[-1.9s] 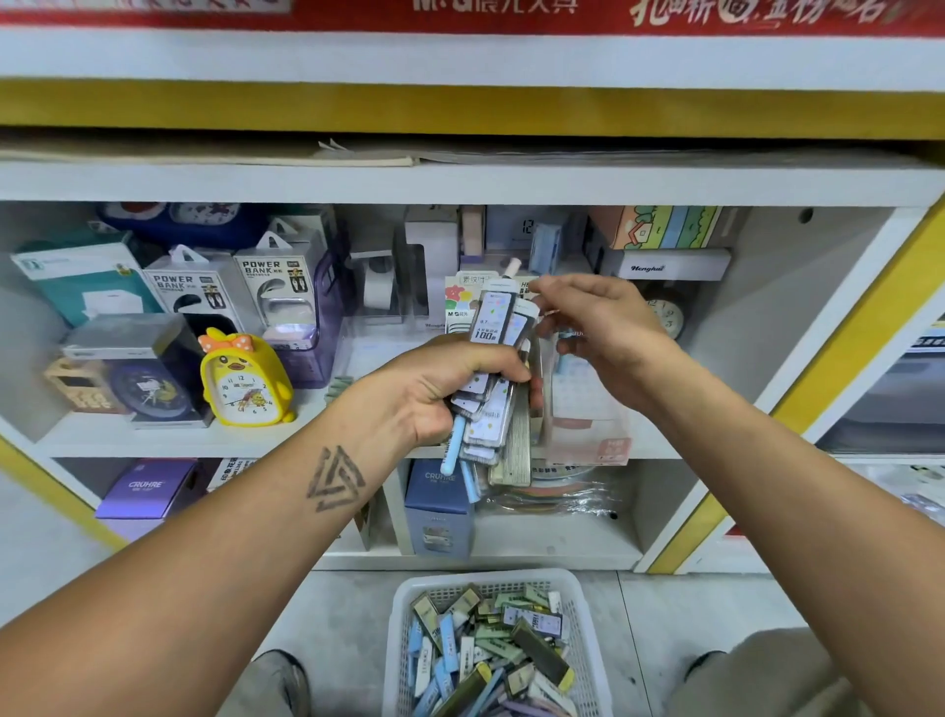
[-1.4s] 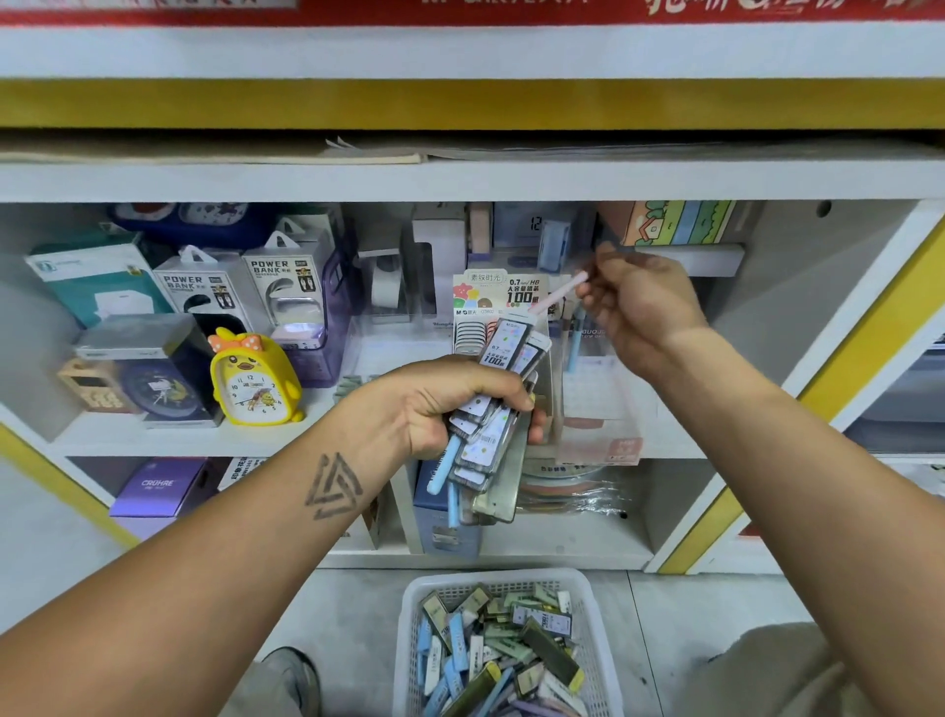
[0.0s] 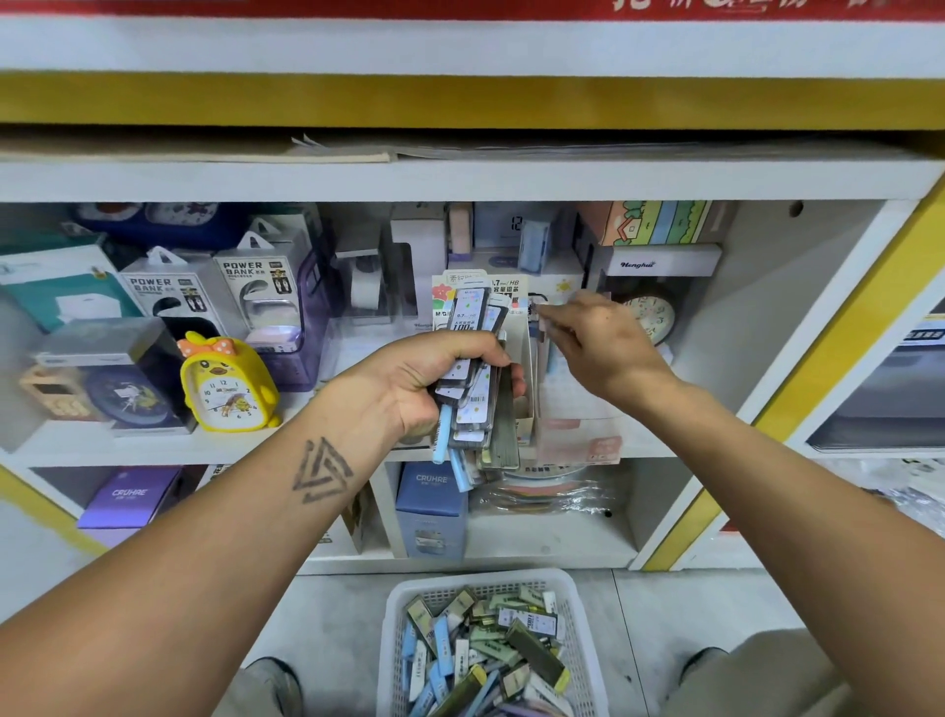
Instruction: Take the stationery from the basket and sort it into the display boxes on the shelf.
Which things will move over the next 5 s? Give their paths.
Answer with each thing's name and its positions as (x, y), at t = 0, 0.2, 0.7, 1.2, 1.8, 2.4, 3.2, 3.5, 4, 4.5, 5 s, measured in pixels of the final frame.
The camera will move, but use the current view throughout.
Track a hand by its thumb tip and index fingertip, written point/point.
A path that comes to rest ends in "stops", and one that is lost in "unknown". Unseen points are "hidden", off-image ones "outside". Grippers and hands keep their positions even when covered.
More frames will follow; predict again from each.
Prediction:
bunch of lead cases and pens: (472, 387) (467, 384) (449, 383) (388, 336) (377, 331) (334, 344) (234, 367) (228, 374) (241, 384) (282, 387) (399, 371)
small blue lead case: (443, 433) (439, 429) (427, 420) (410, 378) (405, 372) (461, 357) (375, 363) (379, 382) (372, 409) (378, 421) hidden
dark lead case with yellow cap: (503, 417) (498, 413) (481, 397) hidden hidden (379, 359) (282, 386) (275, 394) (287, 403) (324, 407) (439, 396)
lead case with white cap: (467, 318) (457, 313) (424, 311) (335, 293) (309, 293) (276, 286) (173, 305) (170, 312) (187, 319) (240, 316) (366, 301)
light blue pen: hidden hidden hidden hidden hidden (338, 389) (235, 413) (226, 420) (233, 430) (268, 433) (376, 426)
left hand: (507, 377)/(511, 365) (500, 371)/(512, 360) (471, 356)/(489, 344) (410, 319)/(407, 312) (389, 309)/(382, 307) (357, 317)/(344, 314) (264, 342)/(253, 333) (255, 352)/(249, 341) (264, 359)/(265, 345) (314, 359)/(303, 352) (425, 353)/(447, 340)
right hand: (557, 322)/(546, 316) (523, 325)/(510, 320) (479, 345)/(477, 330) (402, 404)/(447, 403) (441, 397)/(448, 385) (475, 334)/(465, 322) (375, 362)/(375, 336) (389, 364)/(369, 356) (384, 390)/(374, 388) (389, 398)/(377, 409) (422, 341)/(423, 333)

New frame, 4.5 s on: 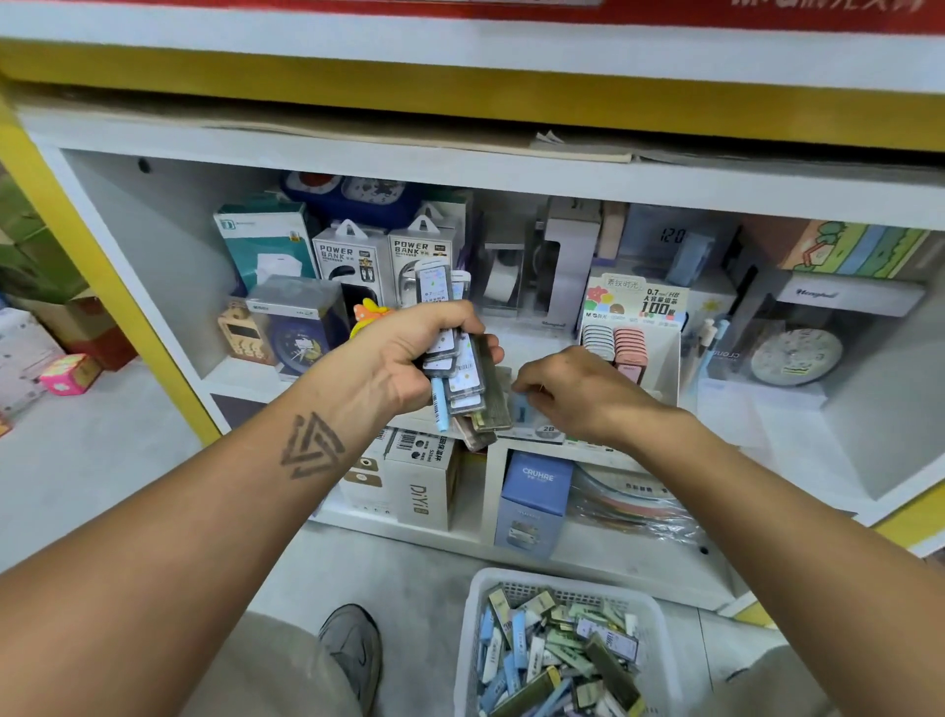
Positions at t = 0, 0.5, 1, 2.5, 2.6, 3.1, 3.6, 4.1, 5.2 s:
bunch of lead cases and pens: (458, 362) (573, 365) (582, 343) (590, 362) (594, 364) (586, 362) (563, 345) (546, 349) (565, 363)
dark lead case with yellow cap: (492, 387) (606, 396) (669, 352) hidden hidden hidden hidden hidden hidden
lead case with pink cap: hidden hidden (630, 386) (639, 371) (643, 372) (633, 370) (619, 353) (689, 344) (649, 364)
lead case with white cap: (434, 293) (555, 294) (563, 279) (586, 290) (591, 290) (577, 295) (536, 281) (522, 286) (545, 294)
light blue pen: (440, 402) (546, 414) (571, 385) (562, 405) (565, 407) (562, 407) (562, 391) (542, 391) (553, 402)
left hand: (487, 342)/(482, 333) (603, 352)/(627, 343) (610, 327)/(617, 316) (617, 353)/(643, 348) (622, 357)/(647, 351) (609, 353)/(638, 345) (588, 330)/(597, 317) (573, 333)/(566, 318) (590, 344)/(588, 333)
right hand: (536, 389)/(520, 398) (595, 340)/(594, 333) (704, 297)/(689, 301) (669, 329)/(652, 320) (685, 341)/(663, 329) (633, 308)/(627, 319) (604, 362)/(600, 334) (673, 326)/(675, 311) (635, 335)/(633, 337)

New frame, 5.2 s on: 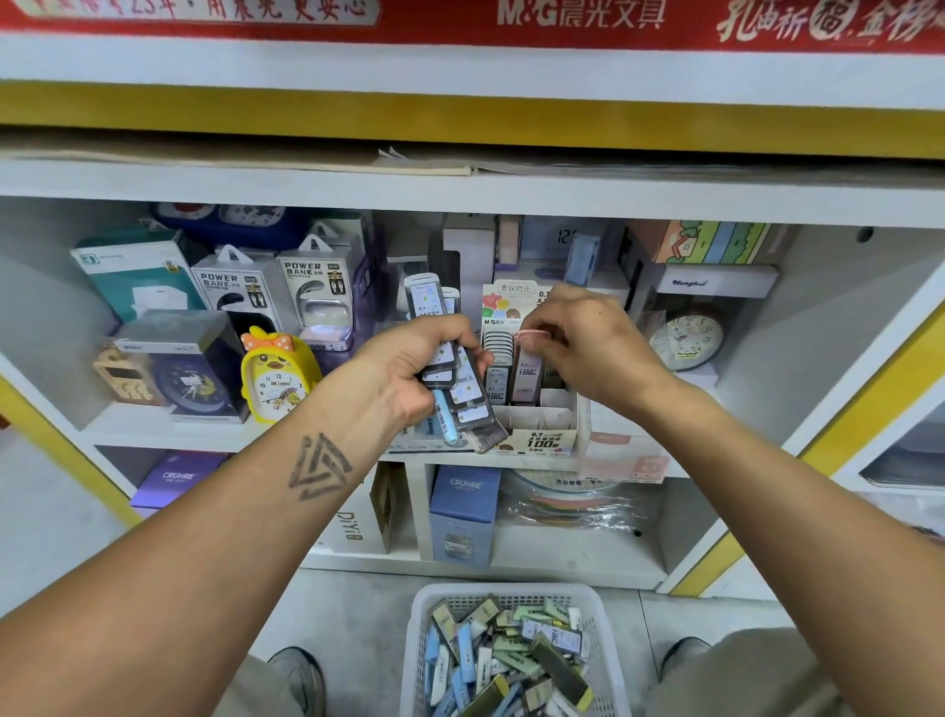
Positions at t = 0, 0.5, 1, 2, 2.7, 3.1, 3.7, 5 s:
bunch of lead cases and pens: (455, 373) (474, 384) (497, 409) (403, 394) (425, 403) (451, 418) (432, 404) (444, 410)
lead case with pink cap: (529, 367) (524, 386) stops
lead case with white cap: (427, 306) (463, 316) (507, 338) (489, 371) (491, 377) hidden hidden hidden
lead case with white cap: hidden hidden hidden (397, 352) (426, 363) (461, 379) (504, 369) hidden
lead case with white cap: hidden hidden hidden (409, 413) (430, 423) (456, 443) (436, 384) (506, 344)
lead case with white cap: hidden hidden hidden (410, 437) (428, 449) (448, 470) (431, 435) (444, 404)
lead case with pink cap: hidden (493, 459) (502, 488) (421, 461) (436, 475) (453, 495) (443, 463) (460, 463)
light blue pen: (446, 414) (453, 428) (470, 451) (380, 405) (401, 413) (429, 419) (407, 400) (423, 406)
left hand: (479, 351)/(473, 341) (504, 371)/(509, 361) (549, 383)/(546, 379) (435, 329)/(422, 344) (471, 342)/(452, 357) (513, 370)/(505, 384) (453, 336)/(447, 353) (465, 327)/(466, 354)
right hand: (524, 338)/(525, 339) (541, 337)/(531, 342) (502, 321)/(519, 332) (496, 336)/(499, 333) (505, 361)/(508, 368) (463, 330)/(476, 343) (505, 347)/(516, 342) (524, 319)/(526, 295)

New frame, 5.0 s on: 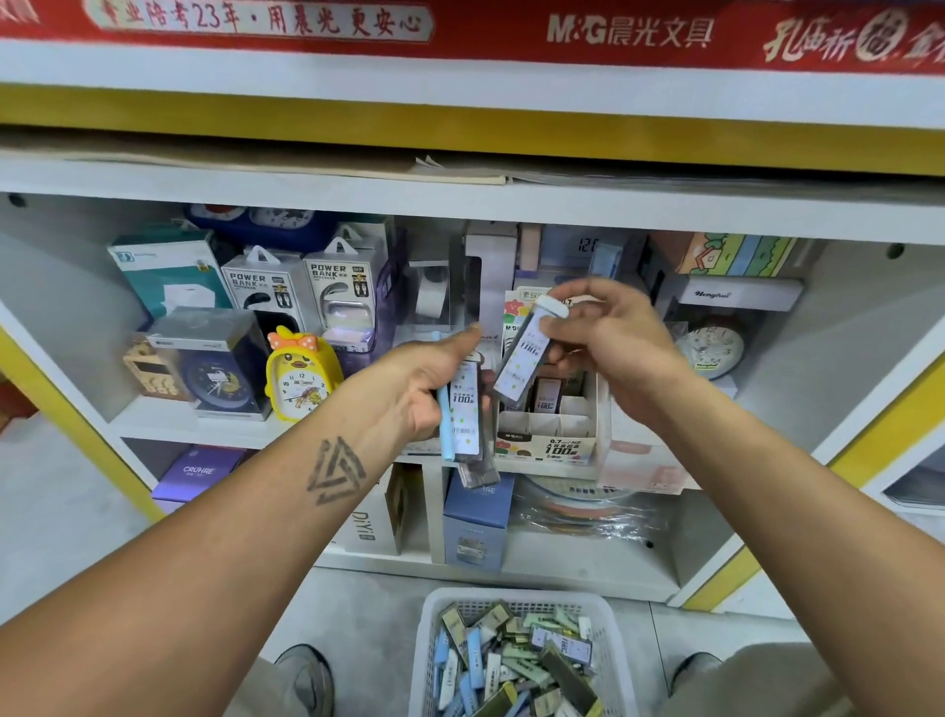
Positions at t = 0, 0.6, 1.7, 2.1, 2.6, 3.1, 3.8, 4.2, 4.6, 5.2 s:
bunch of lead cases and pens: (465, 414) (440, 400) (480, 418) (486, 417) (460, 418) (448, 395) (477, 377) (463, 385) (486, 372) (465, 378)
lead case with white cap: (529, 350) (523, 380) hidden hidden hidden hidden hidden hidden hidden hidden
lead case with white cap: (465, 408) (445, 397) (486, 410) (492, 413) (522, 365) (516, 406) stops
lead case with pink cap: (480, 467) (458, 459) (494, 474) (499, 474) (469, 440) (462, 419) (504, 407) (569, 345) (560, 329) (572, 373)
small green lead case: hidden hidden hidden hidden (462, 373) (451, 350) (470, 327) (486, 328) (504, 330) (473, 338)
light blue pen: (444, 409) (421, 391) (462, 415) (465, 413) (447, 415) (434, 389) (462, 379) (462, 385) (477, 386) (460, 388)
left hand: (488, 332)/(488, 359) (460, 327)/(458, 352) (486, 328)/(499, 357) (485, 337)/(503, 356) (454, 339)/(472, 367) (441, 317)/(464, 348) (444, 296)/(475, 322) (489, 312)/(491, 331) (553, 363)/(535, 352) (500, 356)/(499, 352)
right hand: (547, 326)/(550, 302) (538, 356)/(529, 344) (470, 391)/(488, 356) (473, 395)/(488, 361) (539, 335)/(544, 317) (529, 384)/(522, 385) (503, 409)/(496, 378) (565, 359)/(556, 339) (570, 318)/(569, 309) (585, 340)/(584, 354)

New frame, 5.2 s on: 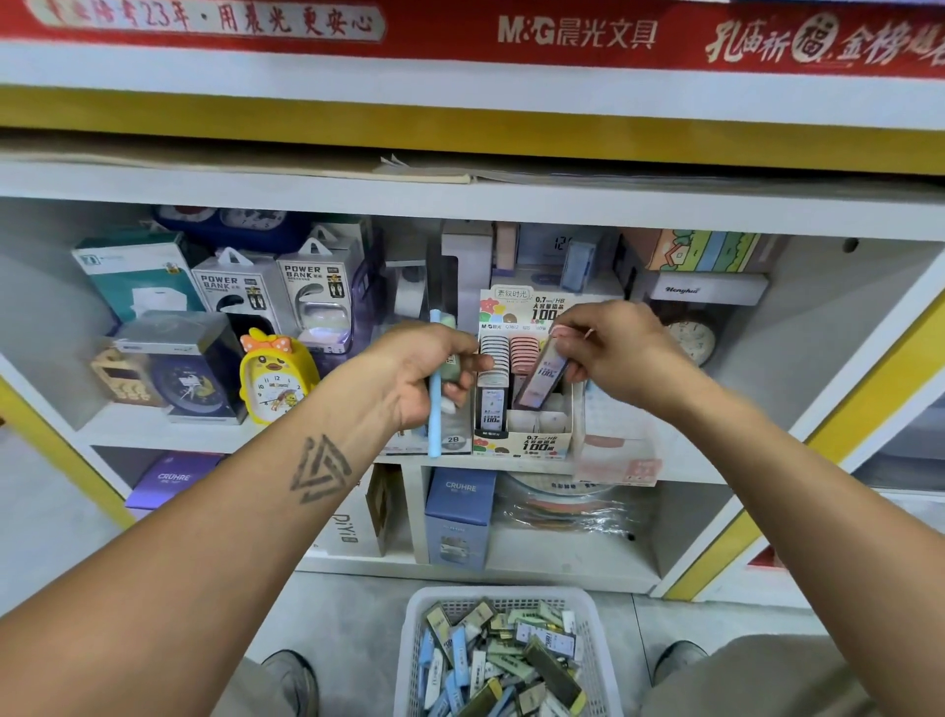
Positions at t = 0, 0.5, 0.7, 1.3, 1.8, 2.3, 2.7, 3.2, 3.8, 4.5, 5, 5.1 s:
bunch of lead cases and pens: (440, 377) (468, 393) (479, 393) (446, 409) (354, 388) (303, 379) (299, 383) (311, 377) hidden hidden hidden hidden
lead case with pink cap: (546, 370) (525, 381) stops
small green lead case: (447, 337) (475, 367) (492, 360) (504, 349) (447, 360) (397, 355) (375, 388) (377, 398) stops
light blue pen: (436, 387) (465, 411) (476, 416) (448, 418) (362, 394) (317, 383) (314, 388) (327, 378) (534, 331) (602, 357) (596, 366) (597, 356)
small white lead case: hidden hidden (464, 401) (437, 402) (339, 375) (285, 373) (282, 377) (295, 376) (459, 360) (561, 364) stops
left hand: (475, 354)/(474, 350) (483, 361)/(498, 359) (505, 366)/(525, 364) (493, 370)/(502, 367) (360, 350)/(367, 343) (294, 346)/(296, 330) (291, 348)/(292, 327) (321, 341)/(320, 328) (487, 321)/(490, 308) (565, 352)/(570, 332) (552, 360)/(554, 333) (549, 365)/(554, 334)
right hand: (558, 337)/(558, 351) (528, 370)/(536, 370) (521, 334)/(514, 343) (528, 324)/(516, 320) (468, 345)/(455, 335) (423, 337)/(413, 330) (384, 367)/(383, 362) (379, 358)/(367, 361) (540, 308)/(549, 261) (621, 330)/(623, 330) (611, 334)/(605, 344) (620, 336)/(609, 342)

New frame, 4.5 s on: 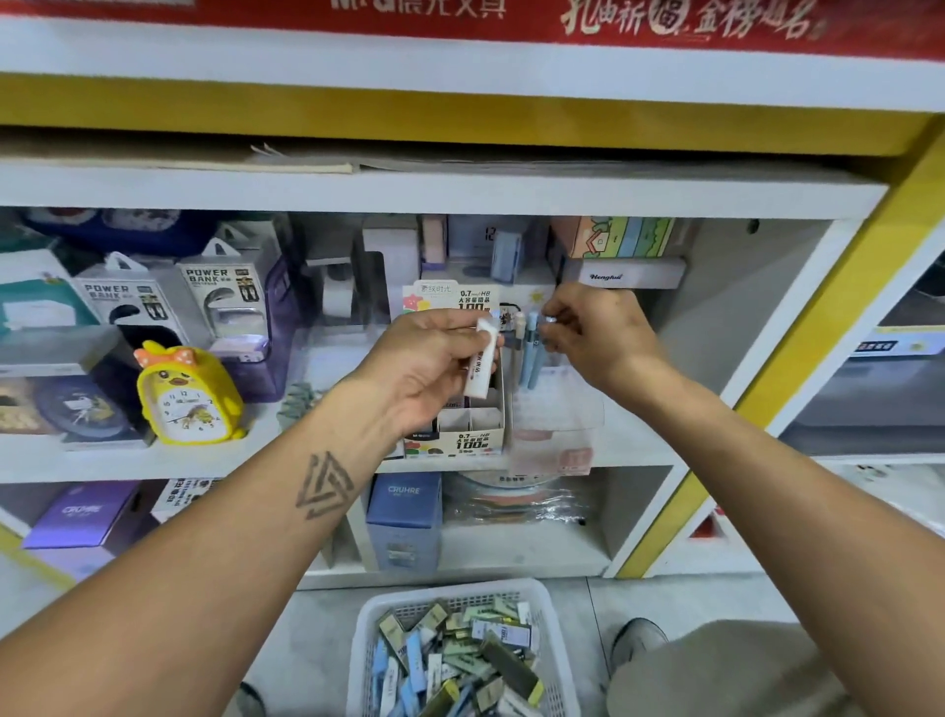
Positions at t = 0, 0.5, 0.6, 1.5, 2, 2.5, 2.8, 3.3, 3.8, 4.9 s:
small white lead case: (481, 359) (472, 362) (475, 361) (347, 363) (315, 387) (319, 408) (322, 412) (322, 412) hidden hidden
left hand: (485, 346)/(492, 325) (473, 356)/(475, 328) (471, 361)/(475, 328) (267, 410)/(303, 367) (245, 442)/(294, 407) (241, 443)/(289, 413) (253, 429)/(273, 419) (404, 688)/(396, 677) outside/(431, 699) (436, 706)/(434, 685)
right hand: (544, 321)/(547, 320) (535, 325)/(531, 335) (544, 327)/(536, 332) (379, 342)/(361, 333) (332, 361)/(325, 357) (361, 385)/(330, 380) (359, 358)/(319, 366) (490, 646)/(489, 632) (522, 696)/(523, 652) (504, 688)/(503, 694)

